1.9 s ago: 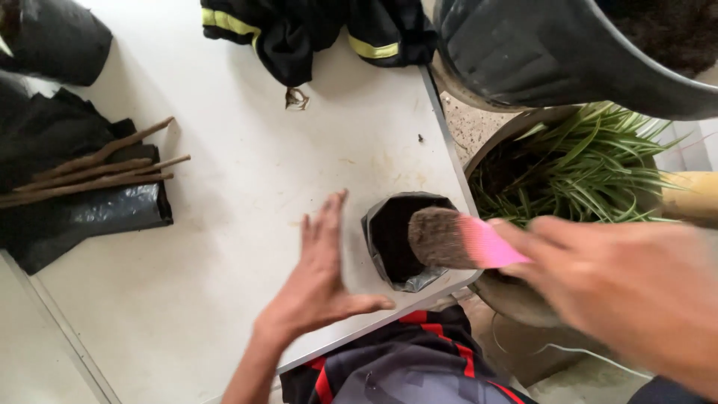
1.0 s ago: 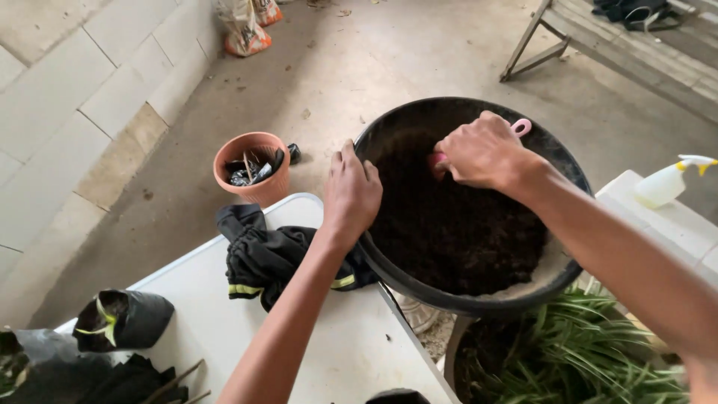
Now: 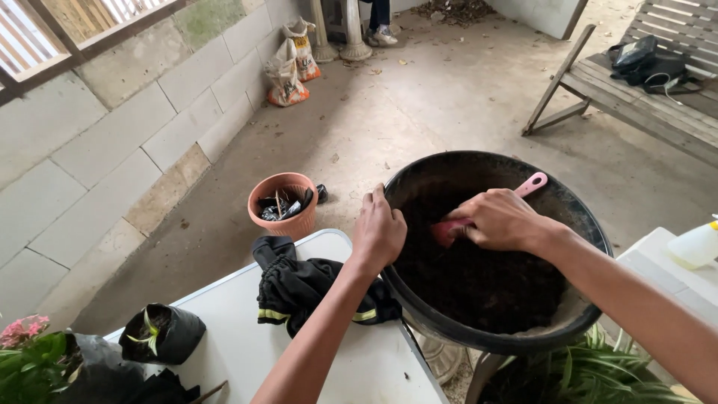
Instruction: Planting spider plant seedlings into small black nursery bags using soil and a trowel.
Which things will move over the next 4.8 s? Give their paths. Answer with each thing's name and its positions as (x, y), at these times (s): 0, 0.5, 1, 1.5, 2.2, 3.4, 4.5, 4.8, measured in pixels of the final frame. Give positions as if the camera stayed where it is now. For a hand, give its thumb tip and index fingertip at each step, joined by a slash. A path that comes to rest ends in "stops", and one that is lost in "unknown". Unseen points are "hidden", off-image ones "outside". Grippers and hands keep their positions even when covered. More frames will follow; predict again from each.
pink trowel: (447, 231) (446, 225) (445, 220) (441, 212) (439, 222) (432, 219) outside outside
left hand: (391, 215)/(379, 186) (391, 211)/(379, 185) (390, 213)/(379, 188) (389, 211)/(378, 185) (390, 207)/(380, 184) (389, 176)/(387, 181) outside outside
right hand: (451, 232)/(454, 225) (447, 221)/(451, 223) (452, 223)/(449, 212) (452, 212)/(446, 199) (442, 226)/(440, 213) (443, 218)/(435, 203) outside outside

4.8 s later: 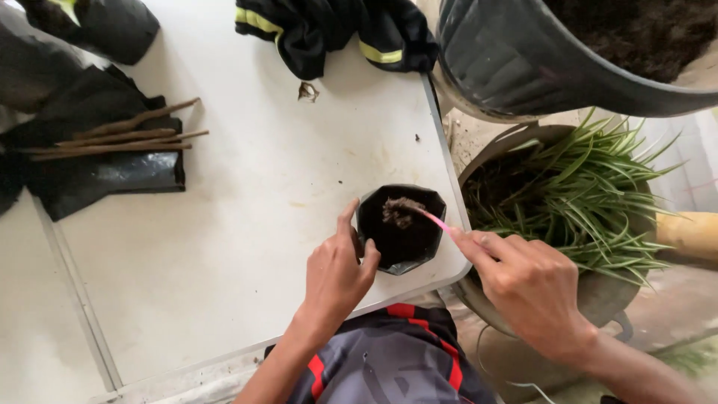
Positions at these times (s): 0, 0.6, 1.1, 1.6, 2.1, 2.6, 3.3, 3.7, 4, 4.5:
pink trowel: (435, 220) (445, 233) (417, 219) (437, 223) (434, 223) (435, 221) (400, 213) (412, 217) (386, 213) (386, 214)
small black nursery bag of soil: (401, 229) (396, 228) (396, 226) (394, 223) (398, 224) (390, 225) stops
left hand: (371, 242)/(355, 199) (365, 242)/(362, 203) (363, 238)/(361, 199) (357, 237)/(356, 198) (400, 282)/(365, 201) (397, 285)/(367, 208) (358, 223)/(351, 209) (359, 222)/(356, 209) (356, 224)/(356, 214) (353, 226)/(355, 215)
right hand: (486, 239)/(454, 225) (465, 250)/(462, 225) (438, 228)/(435, 213) (460, 241)/(456, 218) (470, 235)/(440, 212) (460, 232)/(448, 222) (428, 221)/(420, 214) (447, 220)/(429, 212) (399, 227)/(403, 231) (419, 229)/(395, 211)

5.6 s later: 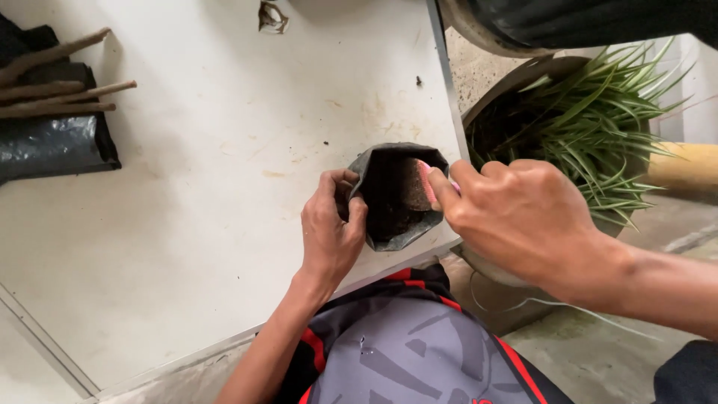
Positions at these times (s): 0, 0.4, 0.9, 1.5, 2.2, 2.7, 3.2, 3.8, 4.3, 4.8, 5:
pink trowel: (424, 183) (415, 178) (429, 190) (411, 186) (395, 226) (407, 188) (442, 184) (462, 177) (421, 182) (420, 196) (422, 195)
small black nursery bag of soil: (398, 196) (396, 199) (399, 198) (394, 198) (398, 195) (399, 178) (396, 202) (392, 181) (380, 175) stops
left hand: (352, 202)/(354, 186) (352, 204)/(354, 187) (353, 201)/(355, 186) (354, 201)/(355, 184) (355, 201)/(352, 185) (356, 200)/(354, 187) (373, 217)/(347, 173) (377, 191)/(345, 144) (449, 252)/(460, 245) (433, 222)/(441, 217) (446, 226)/(447, 197)
right hand: (462, 193)/(430, 173) (471, 185)/(417, 169) (486, 191)/(426, 173) (462, 195)/(414, 174) (375, 236)/(392, 270) (408, 222)/(416, 235) (462, 202)/(491, 213) (487, 205)/(480, 179) (474, 189)/(451, 184) (440, 208)/(457, 218) (461, 208)/(456, 208)

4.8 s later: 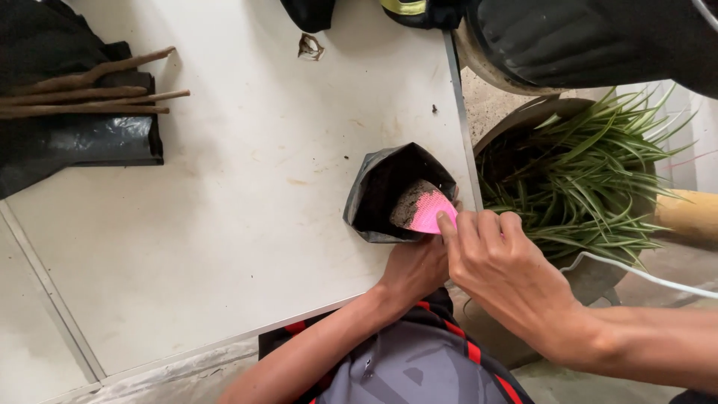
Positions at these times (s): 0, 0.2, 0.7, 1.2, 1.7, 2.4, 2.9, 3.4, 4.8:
pink trowel: (433, 212) (436, 211) (432, 213) (438, 217) (441, 225) (476, 218) (466, 214) (494, 214) outside
small black nursery bag of soil: (397, 194) (398, 194) (398, 196) (407, 199) (410, 197) (407, 200) (420, 207) (413, 207) (422, 213)
left hand: (443, 243)/(451, 238) (455, 248)/(457, 220) (423, 237)/(419, 229) (427, 230)/(393, 206) (435, 230)/(384, 195) (379, 192)/(372, 169) (385, 201)/(378, 204) (398, 199)/(383, 184) outside
right hand: (451, 224)/(467, 235) (471, 225)/(466, 226) (474, 223)/(465, 222) (481, 227)/(473, 229) (482, 240)/(473, 238) (510, 246)/(500, 203) (494, 240)/(489, 207) (525, 247)/(518, 205) outside

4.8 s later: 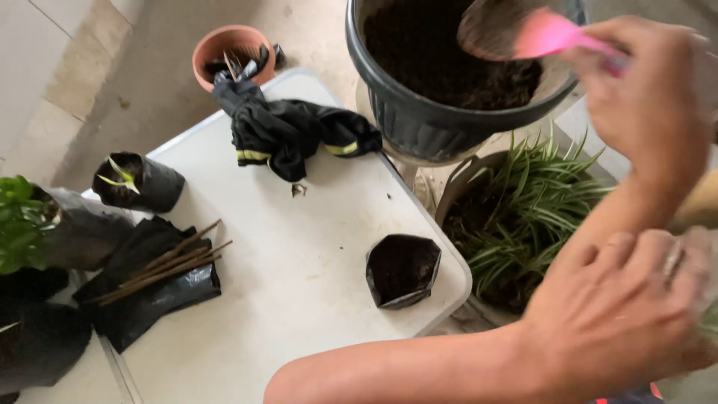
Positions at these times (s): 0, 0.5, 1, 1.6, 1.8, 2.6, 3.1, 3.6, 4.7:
pink trowel: (541, 34) (484, 53) (496, 54) hidden hidden hidden (504, 47) stops
spider plant seedling with long striped leaves: hidden hidden hidden hidden (549, 176) (570, 177) (558, 188) (560, 184) (572, 197)
left hand: (705, 341)/(696, 228) (703, 279)/outside outside (533, 355)/(567, 338) (512, 320)/(541, 299) (503, 253)/(514, 240) (561, 233)/(537, 203) (548, 213)/(531, 193) (571, 220)/(576, 223)
right hand: (565, 50)/(573, 43) (483, 46)/(514, 43) (504, 58)/(498, 34) (503, 237)/(500, 224) (508, 204)/(493, 196) (550, 180)/(542, 175) (539, 233)/(537, 219) (567, 218)/(577, 202) (679, 184)/(659, 167)

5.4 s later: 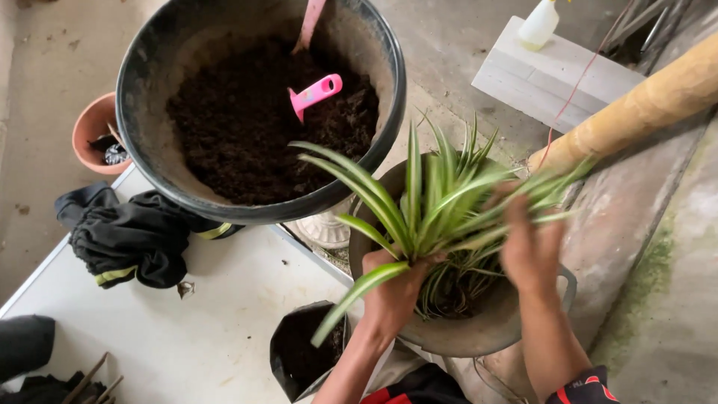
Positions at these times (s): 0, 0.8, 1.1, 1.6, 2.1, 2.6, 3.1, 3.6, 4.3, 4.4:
spider plant seedling with long striped leaves: (417, 233) (408, 225) (423, 229) (406, 227) (412, 229) (413, 224) (402, 238) (414, 251) (293, 218) (303, 211)
left hand: (446, 251)/(437, 246) (439, 250)/(436, 245) (434, 258)/(426, 254) (431, 256)/(430, 251) (414, 262)/(411, 268) (417, 258)/(416, 259) (418, 262)/(412, 255) (413, 276)/(403, 273) (342, 222)/(356, 215) (348, 217)/(361, 204)
right hand: (501, 206)/(496, 186) (490, 236)/(543, 204) (444, 249)/(453, 240) (633, 152)/(692, 120) (415, 249)/(425, 250) (416, 250)/(432, 253) (549, 193)/(522, 188) (433, 286)/(421, 230) (396, 256)/(388, 244) (413, 242)/(406, 205)

